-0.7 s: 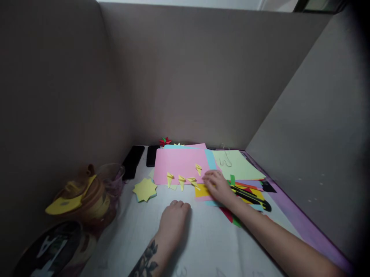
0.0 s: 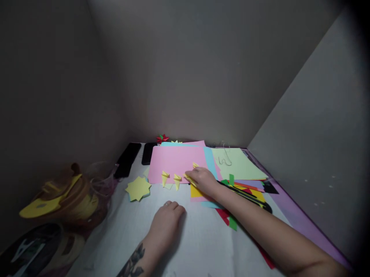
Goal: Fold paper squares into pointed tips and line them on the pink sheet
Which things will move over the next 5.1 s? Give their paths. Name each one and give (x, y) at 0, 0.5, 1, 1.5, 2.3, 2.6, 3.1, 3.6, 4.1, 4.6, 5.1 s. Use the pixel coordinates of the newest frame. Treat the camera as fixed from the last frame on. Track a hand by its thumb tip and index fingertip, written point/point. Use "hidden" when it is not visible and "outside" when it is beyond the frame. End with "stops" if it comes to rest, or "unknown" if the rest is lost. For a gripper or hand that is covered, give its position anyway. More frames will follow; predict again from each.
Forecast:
folded yellow paper tip: (190, 179) (188, 175) (187, 171) (186, 167) stops
folded yellow paper tip: (177, 181) (177, 181) (176, 172) (175, 167) stops
folded yellow paper tip: (165, 178) (165, 178) (165, 178) (163, 182) (163, 166) stops
yellow paper square: (138, 189) (138, 189) (138, 189) (138, 189) (139, 187) (141, 187) (155, 179) (182, 199) (180, 214) (186, 212) (144, 187)
left hand: (178, 217)/(184, 217) (176, 221)/(183, 220) (166, 212)/(175, 209) (137, 197)/(141, 196) (139, 198)/(139, 201) (141, 198)/(142, 196) (150, 190)/(151, 191) (181, 208)/(175, 206) (177, 209)/(174, 202) (177, 214)/(180, 210) (142, 188)/(136, 189)
right hand: (188, 175)/(185, 172) (190, 173)/(184, 163) (177, 171)/(171, 167) (166, 178)/(161, 174) (191, 213)/(178, 204) (190, 219)/(179, 214) (191, 213)/(181, 204) (194, 209)/(188, 209) (191, 213)/(188, 215) (193, 206)/(192, 208) (192, 210)/(189, 207)

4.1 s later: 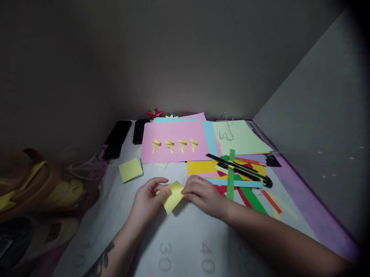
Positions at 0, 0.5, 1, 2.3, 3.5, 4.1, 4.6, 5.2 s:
yellow paper square: (172, 196) (178, 193) (133, 169) (175, 194) (128, 168) stops
small stack of yellow-topped paper squares: (131, 170) (131, 170) hidden (175, 190) hidden hidden hidden hidden
light blue paper square: hidden hidden hidden hidden (183, 182) (192, 162) (192, 161) (192, 164)
left hand: (170, 190)/(168, 182) (170, 194)/(173, 190) (130, 171)/(125, 171) (169, 191)/(171, 188) unknown
right hand: (184, 194)/(181, 196) (187, 186)/(185, 188) (186, 190)/(182, 187) (187, 184)/(184, 180) (193, 175)/(192, 168) (193, 173)/(191, 168) (198, 169)/(191, 167) (197, 169)/(192, 173)

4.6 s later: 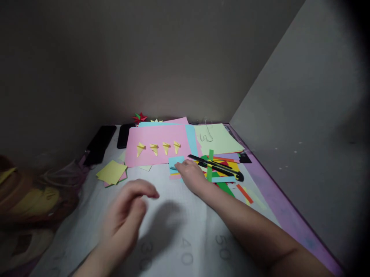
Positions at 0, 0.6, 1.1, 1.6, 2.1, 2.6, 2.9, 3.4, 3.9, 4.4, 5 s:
light blue paper square: (176, 163) (175, 166) (157, 196) (159, 195) (161, 190) (176, 171) (169, 184) (167, 195) (154, 189) (164, 198) (154, 198)
light blue paper square: hidden hidden hidden hidden hidden hidden hidden hidden (149, 176) (135, 174) (167, 176)
left hand: (143, 205)/(148, 200) (154, 194)/(158, 193) (157, 195)/(151, 180) (155, 198)/(153, 189) (152, 194)/(151, 187) (166, 163)/(161, 154) (161, 188)/(161, 187) (159, 197)/(157, 199) (141, 184)/(136, 192) (127, 176)/(123, 185) (139, 206)/(146, 203)
right hand: (181, 171)/(175, 169) (179, 170)/(174, 174) (160, 220)/(164, 195) (167, 193)/(167, 187) (172, 183)/(166, 172) (180, 168)/(184, 171) (171, 179)/(177, 183) (169, 190)/(168, 194) (176, 167)/(178, 171) (165, 261)/(147, 236) (165, 198)/(160, 199)

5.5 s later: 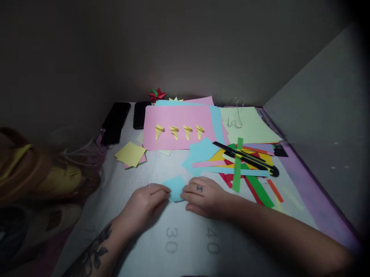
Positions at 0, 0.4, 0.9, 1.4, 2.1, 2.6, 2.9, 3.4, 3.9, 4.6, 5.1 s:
light blue paper square: (175, 188) (177, 190) (176, 189) (177, 188) (174, 187) (176, 180) (174, 176) (178, 179) (178, 180) stops
left hand: (165, 197)/(170, 199) (171, 205)/(171, 202) (168, 188)/(165, 200) (166, 186)/(165, 194) (172, 193)/(167, 182) (172, 192)/(169, 168) (169, 191)/(175, 185) (169, 187)/(171, 191) (171, 187)/(167, 194) (172, 187)/(164, 187) (169, 185)/(168, 188)
right hand: (186, 202)/(184, 198) (187, 195)/(188, 197) (182, 183)/(185, 185) (185, 181)/(187, 183) (186, 181)/(187, 184) (193, 189)/(191, 194) (187, 190)/(185, 181) (188, 181)/(194, 183) (186, 181)/(194, 184) (186, 181)/(194, 184) (186, 179)/(194, 180)

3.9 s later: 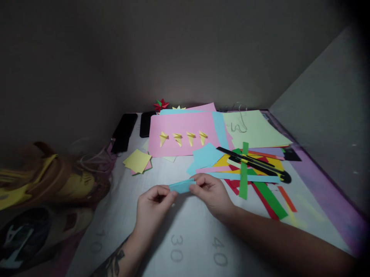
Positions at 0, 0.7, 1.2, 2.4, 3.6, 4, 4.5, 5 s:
light blue paper square: (182, 186) (182, 189) (182, 189) (184, 194) (199, 181) (194, 186) (200, 179) (199, 186)
left hand: (174, 192)/(171, 200) (175, 192)/(168, 192) (173, 191)/(173, 194) (178, 197)/(180, 202) (198, 189)/(198, 178) (194, 193)/(194, 181) (192, 186)/(188, 177) (189, 189)/(192, 187)
right hand: (190, 187)/(198, 190) (189, 187)/(198, 190) (190, 185)/(197, 186) (186, 192)/(189, 182) (203, 184)/(210, 192) (202, 183)/(201, 182) (205, 177)/(208, 185) (203, 188)/(203, 186)

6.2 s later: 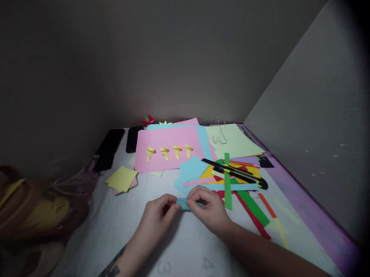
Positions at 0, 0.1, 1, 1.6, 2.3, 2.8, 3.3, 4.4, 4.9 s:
light blue paper square: (184, 204) (184, 205) (186, 206) (182, 206) (184, 203) (179, 198) (184, 201) (185, 202) (184, 198)
left hand: (178, 205)/(180, 208) (178, 205)/(180, 210) (178, 206)/(177, 216) (180, 210)/(182, 210) (178, 207)/(178, 207) (176, 203)/(173, 199) (173, 195)/(174, 195) (176, 205)/(179, 198) (175, 206)/(176, 201)
right hand: (189, 200)/(192, 208) (189, 200)/(193, 209) (188, 201)/(188, 198) (187, 201)/(188, 201) (186, 207)/(182, 194) (186, 201)/(187, 191) (192, 199)/(191, 205) (193, 197)/(193, 204) (196, 203)/(195, 195)

